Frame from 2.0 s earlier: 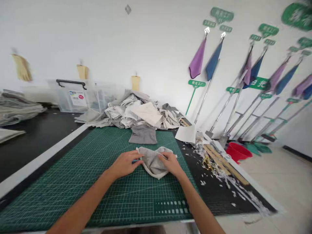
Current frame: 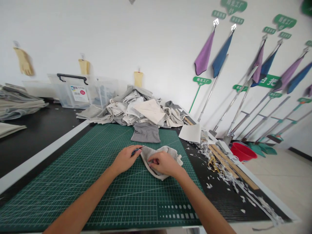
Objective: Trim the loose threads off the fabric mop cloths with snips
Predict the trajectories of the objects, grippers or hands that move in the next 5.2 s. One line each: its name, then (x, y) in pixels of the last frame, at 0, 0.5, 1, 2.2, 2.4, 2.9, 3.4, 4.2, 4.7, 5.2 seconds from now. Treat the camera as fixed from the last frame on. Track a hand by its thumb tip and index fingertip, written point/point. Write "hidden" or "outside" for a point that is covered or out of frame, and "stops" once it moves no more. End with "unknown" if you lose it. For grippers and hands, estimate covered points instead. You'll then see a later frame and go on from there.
blue thread snips: (136, 151) (138, 156) (139, 157) (139, 156) (139, 157) (138, 156) (138, 156) (138, 156) (138, 157) (136, 153)
left hand: (140, 150)/(143, 147) (141, 157)/(144, 154) (139, 158)/(144, 155) (140, 157)/(143, 156) (140, 157)/(143, 156) (139, 158)/(143, 156) (139, 158)/(143, 156) (139, 158)/(143, 157) (140, 157)/(143, 156) (141, 153)/(141, 151)
right hand: (151, 165)/(148, 163) (148, 167)/(146, 170) (146, 166)/(145, 171) (216, 172)/(212, 161) (189, 172)/(185, 166) (145, 170)/(143, 170) (148, 167)/(146, 174) (226, 179)/(219, 173) (217, 173)/(211, 168) (172, 165)/(171, 154)

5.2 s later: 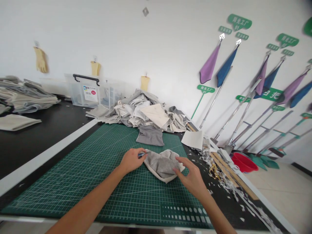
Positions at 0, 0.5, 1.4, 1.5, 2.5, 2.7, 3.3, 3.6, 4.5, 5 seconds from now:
light grey mop cloth: (163, 164) (160, 164) (168, 162) (169, 161) (170, 149) (159, 162) (159, 164) (158, 165) (161, 179) (159, 181)
blue thread snips: (142, 154) (142, 156) (141, 157) (140, 153) (111, 123) (122, 130) (143, 184) (150, 203) (126, 217) (124, 217)
left hand: (147, 154)/(147, 153) (142, 158)/(142, 152) (140, 157)/(142, 152) (139, 153)/(140, 149) (122, 128)/(120, 127) (129, 132)/(127, 134) (147, 192)/(149, 178) (146, 207)/(154, 193) (121, 219)/(137, 199) (125, 215)/(132, 195)
right hand: (176, 168)/(175, 158) (170, 159)/(167, 157) (181, 152)/(179, 153) (183, 149)/(180, 151) (200, 125)/(195, 127) (182, 130)/(180, 130) (180, 173)/(178, 160) (177, 179)/(176, 164) (177, 187)/(174, 181) (165, 184)/(163, 188)

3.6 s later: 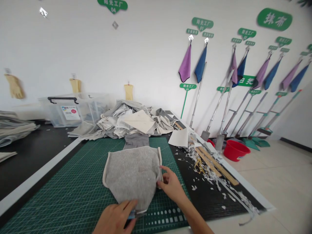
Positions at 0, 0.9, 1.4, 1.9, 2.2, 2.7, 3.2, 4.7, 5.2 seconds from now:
light grey mop cloth: (134, 175) (135, 188) stops
blue thread snips: (133, 215) outside outside outside outside outside outside outside outside
left hand: (129, 220)/(137, 203) outside/(118, 214) (105, 233)/(113, 212) outside/(112, 215) outside/(112, 215) outside/(111, 217) outside/(111, 217) outside/(111, 223) unknown
right hand: (158, 183)/(159, 168) (156, 193)/(154, 187) (146, 192)/(144, 196) (196, 176)/(193, 177) (200, 178)/(196, 179) (193, 180)/(190, 176) (148, 176)/(148, 174) unknown

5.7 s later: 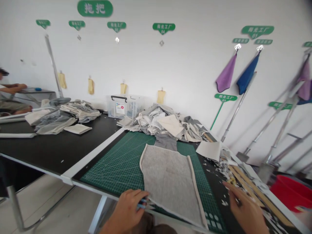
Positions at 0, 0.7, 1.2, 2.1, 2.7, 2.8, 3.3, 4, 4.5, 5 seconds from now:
blue thread snips: (144, 204) (156, 170) (161, 164) (158, 165) (160, 161) (159, 162) (159, 162) (159, 161) (160, 159) (161, 157)
left hand: (141, 206)/(149, 197) (154, 174)/(158, 171) (165, 166)/(165, 166) (161, 166)/(162, 164) (161, 163)/(162, 160) (161, 163)/(162, 161) (161, 164)/(162, 161) (161, 163)/(162, 161) (161, 160)/(163, 159) (164, 159)/(165, 158)
right hand: (226, 193)/(222, 184) (179, 164)/(176, 162) (180, 166)/(176, 164) (169, 170)/(167, 171) (213, 174)/(212, 175) (223, 182)/(222, 184) (230, 185)/(227, 180) (183, 161)/(180, 160) (184, 163)/(182, 163) (184, 163)/(181, 163)

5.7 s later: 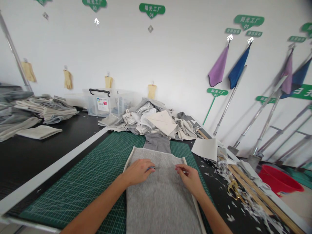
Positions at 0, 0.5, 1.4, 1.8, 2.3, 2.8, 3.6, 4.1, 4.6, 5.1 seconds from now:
left hand: (155, 170)/(156, 168) (152, 166)/(154, 164) (152, 167)/(153, 165) (153, 170)/(154, 167) (153, 169)/(154, 169) (151, 165)/(153, 162) (153, 170)/(154, 168) (153, 169)/(154, 169) (153, 169)/(155, 167) (157, 175)/(158, 175)

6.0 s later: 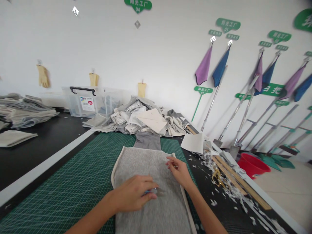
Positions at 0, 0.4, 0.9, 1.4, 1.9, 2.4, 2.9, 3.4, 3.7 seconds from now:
light grey mop cloth: (149, 188) (149, 188) (149, 188) (149, 188) (149, 188) (149, 188) (146, 191) (147, 167) (126, 117)
blue thread snips: (152, 190) (141, 188) (132, 187) (136, 182) (134, 169) (103, 161) (101, 162) (92, 160) (96, 162)
left hand: (155, 195)/(158, 191) (142, 195)/(147, 190) (131, 189)/(135, 187) (138, 185)/(142, 181) (134, 169)/(136, 167) (105, 161)/(108, 158) (103, 161)/(107, 160) (94, 158)/(99, 156) (97, 160)/(102, 158)
right hand: (169, 162)/(166, 158) (169, 163)/(166, 158) (171, 163)/(167, 157) (171, 163)/(168, 156) (171, 162)/(168, 155) (160, 176)/(160, 161) (142, 188)/(137, 189) (157, 137)/(156, 138) (130, 85)/(133, 89)

